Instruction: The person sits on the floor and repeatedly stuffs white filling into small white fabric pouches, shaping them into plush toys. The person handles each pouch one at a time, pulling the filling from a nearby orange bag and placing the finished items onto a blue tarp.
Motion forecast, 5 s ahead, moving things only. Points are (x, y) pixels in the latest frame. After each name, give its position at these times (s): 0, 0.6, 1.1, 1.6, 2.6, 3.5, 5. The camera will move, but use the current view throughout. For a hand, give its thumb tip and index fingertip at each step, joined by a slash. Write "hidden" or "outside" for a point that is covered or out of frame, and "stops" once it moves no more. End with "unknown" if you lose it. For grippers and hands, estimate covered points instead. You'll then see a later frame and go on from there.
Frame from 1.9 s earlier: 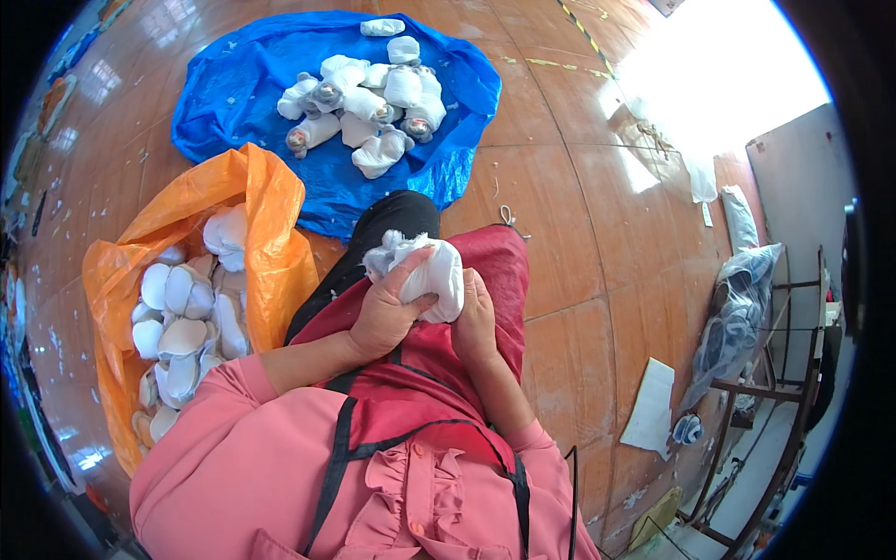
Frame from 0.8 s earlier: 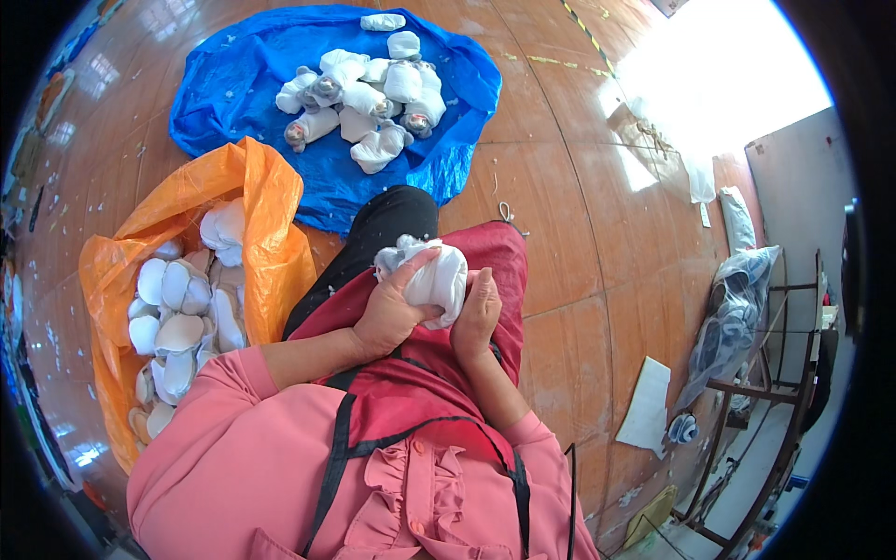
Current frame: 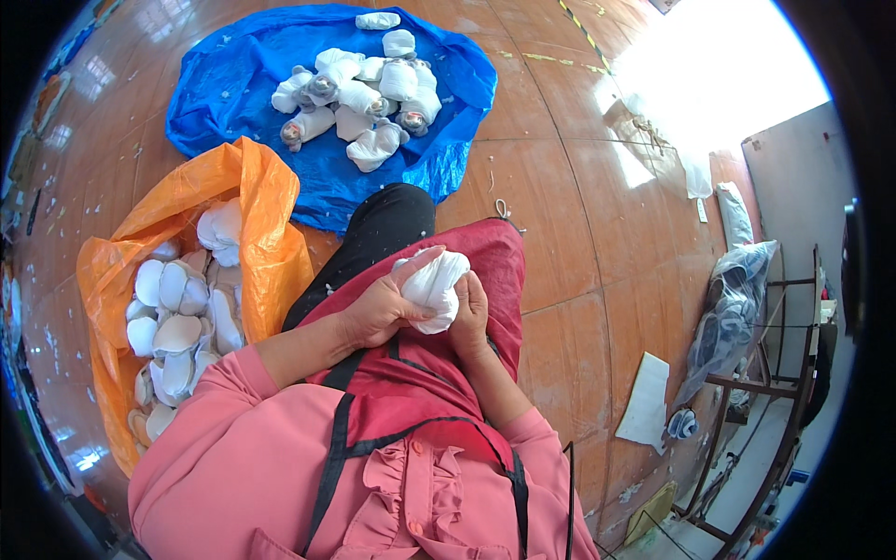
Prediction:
white plush doll with gray hair and printed face: (433, 286) (428, 268) (420, 266) (423, 271) (434, 273) (445, 282) (444, 296)
left hand: (436, 314)/(441, 250) (444, 300)/(445, 253) (434, 278)/(439, 247) (435, 299)/(446, 267) (435, 326)/(460, 278) (426, 317)/(431, 291) (450, 286)/(456, 270)
right hand: (458, 276)/(444, 273) (446, 288)/(438, 276) (438, 292)/(429, 283) (462, 277)/(436, 270) (463, 290)/(459, 268) (456, 312)/(462, 276) (478, 272)/(453, 263)

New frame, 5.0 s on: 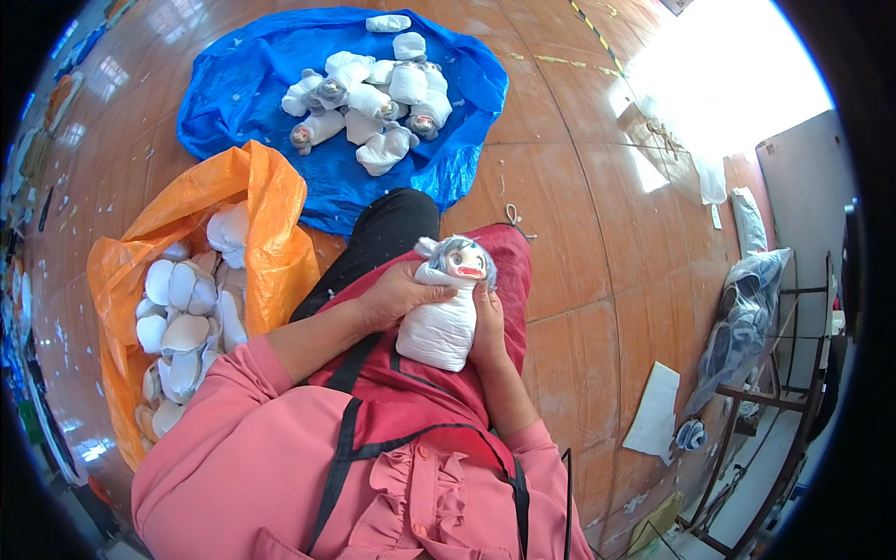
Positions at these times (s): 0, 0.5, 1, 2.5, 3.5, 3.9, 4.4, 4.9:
white plush doll with gray hair and printed face: (447, 304) (422, 246) (423, 239) (450, 252) (451, 275) (449, 284) (446, 292) (446, 279)
left hand: (452, 294)/(459, 278) (404, 214)/(411, 216) (398, 209)/(416, 208) (455, 264)/(458, 246) (442, 263)/(441, 247) (445, 288)/(432, 248) (446, 282)/(449, 254) (445, 250)/(446, 236)
right hand: (482, 279)/(458, 270) (476, 261)/(439, 256) (460, 269)/(452, 260) (469, 288)/(463, 277) (463, 285)/(466, 267) (463, 291)/(463, 272) (459, 300)/(458, 278) (481, 279)/(474, 266)

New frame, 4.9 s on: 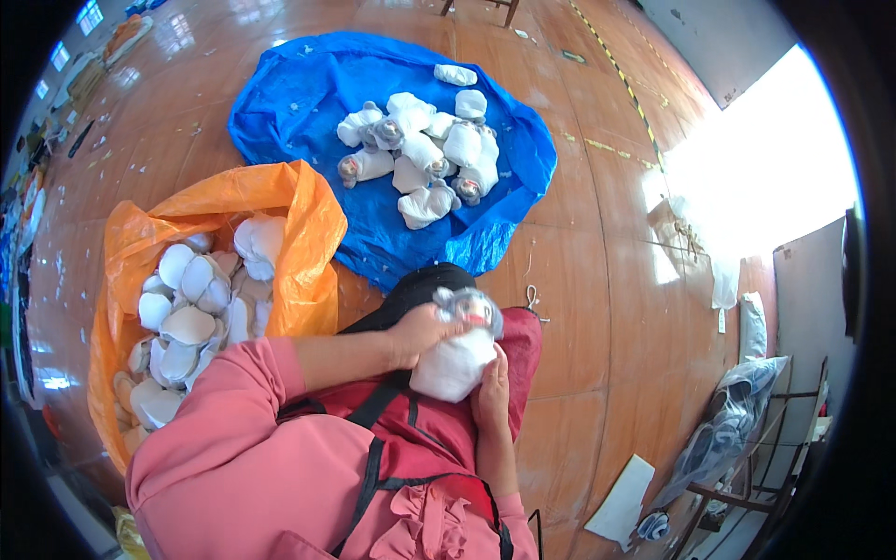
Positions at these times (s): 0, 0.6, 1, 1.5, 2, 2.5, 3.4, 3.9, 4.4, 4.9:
white plush doll with gray hair and printed face: (458, 346) (445, 138) stops
inside-out white plush doll shell: hidden hidden hidden hidden (224, 294) (374, 266) (429, 323) (431, 339) (431, 346) (430, 350)
left hand: (471, 327)/(473, 312) (362, 166)/(351, 159) (272, 289)/(266, 289) (292, 348)/(282, 349) (203, 292)/(202, 292) (334, 246)/(369, 232) (419, 325)/(409, 284) (423, 344)/(415, 299) (432, 349)/(414, 303) (432, 356)/(414, 306)
right hand: (494, 357)/(490, 343) (485, 358)/(481, 348) (488, 354)/(484, 344) (491, 351)/(487, 342) (505, 314)/(503, 306) (459, 333)/(458, 301) (473, 354)/(490, 330) (477, 343)/(482, 335) (463, 341)/(471, 335) (450, 343)/(454, 337)

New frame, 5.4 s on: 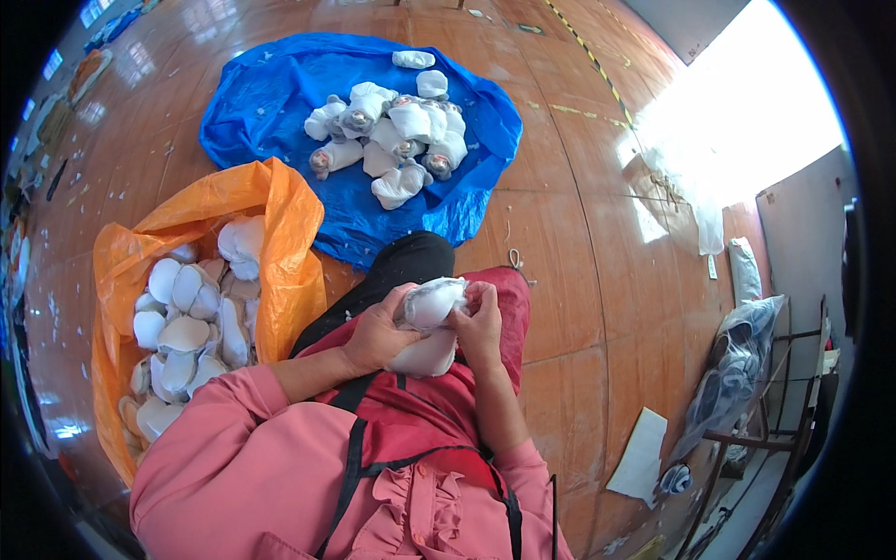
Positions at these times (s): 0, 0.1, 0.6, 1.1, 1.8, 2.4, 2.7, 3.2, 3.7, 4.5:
inside-out white plush doll shell: (427, 323) (429, 324) (419, 315) (421, 319) (419, 315) (426, 322) (424, 320) (420, 313) (423, 320) (440, 297)
left hand: (429, 333)/(420, 286) (432, 337)/(425, 289) (416, 317)/(400, 279) (422, 324)/(408, 279) (421, 318)/(401, 276) (427, 329)/(415, 283) (425, 325)/(412, 280) (415, 316)/(400, 275) (427, 323)/(410, 279) (421, 290)/(419, 264)
right hand: (449, 304)/(467, 293) (454, 304)/(469, 289) (458, 308)/(465, 290) (445, 308)/(448, 297) (438, 317)/(448, 298) (453, 306)/(457, 303) (446, 318)/(441, 300) (453, 313)/(455, 300) (448, 307)/(449, 295) (467, 302)/(458, 289)

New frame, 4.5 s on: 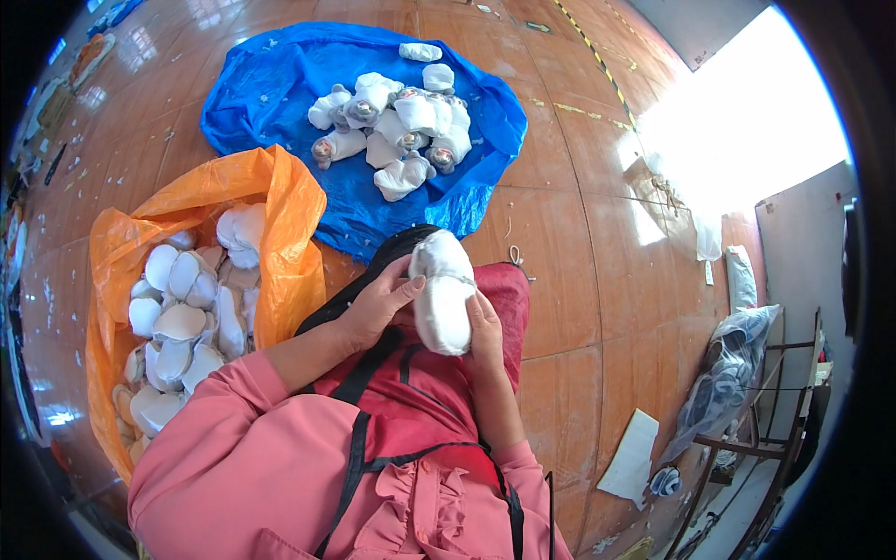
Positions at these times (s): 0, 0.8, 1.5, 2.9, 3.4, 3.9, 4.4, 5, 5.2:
inside-out white plush doll shell: (442, 291) (454, 292) (448, 296) (452, 305) (445, 293) (439, 309) (423, 308) (428, 361) (428, 362)
left hand: (425, 283)/(422, 257) (431, 291)/(433, 259) (422, 289)/(427, 240) (442, 319)/(447, 309) (438, 288)/(444, 253) (446, 310)/(454, 280) (436, 308)/(448, 288) (443, 364)/(460, 351) (442, 363)/(459, 351)
right hand: (468, 297)/(459, 283) (474, 297)/(453, 286) (476, 301)/(464, 286) (489, 310)/(490, 286) (466, 313)/(477, 296) (451, 323)/(459, 301) (459, 327)/(452, 313) (469, 303)/(450, 313) (469, 306)/(451, 318)

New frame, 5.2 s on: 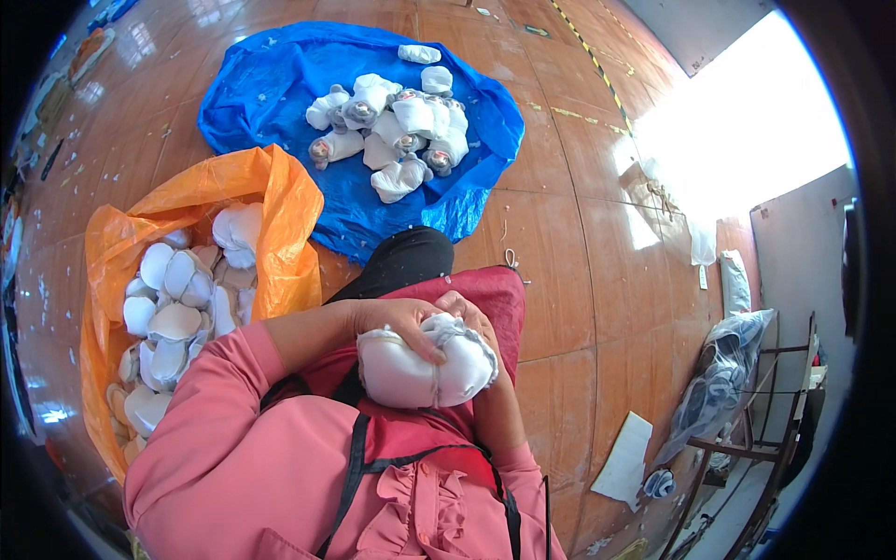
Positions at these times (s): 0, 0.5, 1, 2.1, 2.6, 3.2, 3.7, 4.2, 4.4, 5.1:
inside-out white plush doll shell: (426, 364) (422, 365) (420, 364) (396, 365) (393, 375) (381, 373) (380, 380) (387, 383) (385, 379) (386, 371)
left hand: (439, 366)/(456, 353) (425, 357)/(439, 342) (426, 341)/(441, 336) (424, 362)/(424, 339) (411, 378)/(418, 345) (390, 371)/(399, 333) (381, 365)/(395, 343) (377, 393)/(394, 351) (378, 395)/(392, 348) (380, 384)/(392, 341)
right hand: (466, 309)/(448, 321) (470, 323)/(454, 336) (470, 330)/(444, 328) (414, 349)/(416, 335) (434, 372)/(423, 347) (402, 357)/(404, 341) (411, 363)/(405, 346) (415, 410)/(408, 352) (411, 408)/(405, 351) (410, 400)/(406, 343)

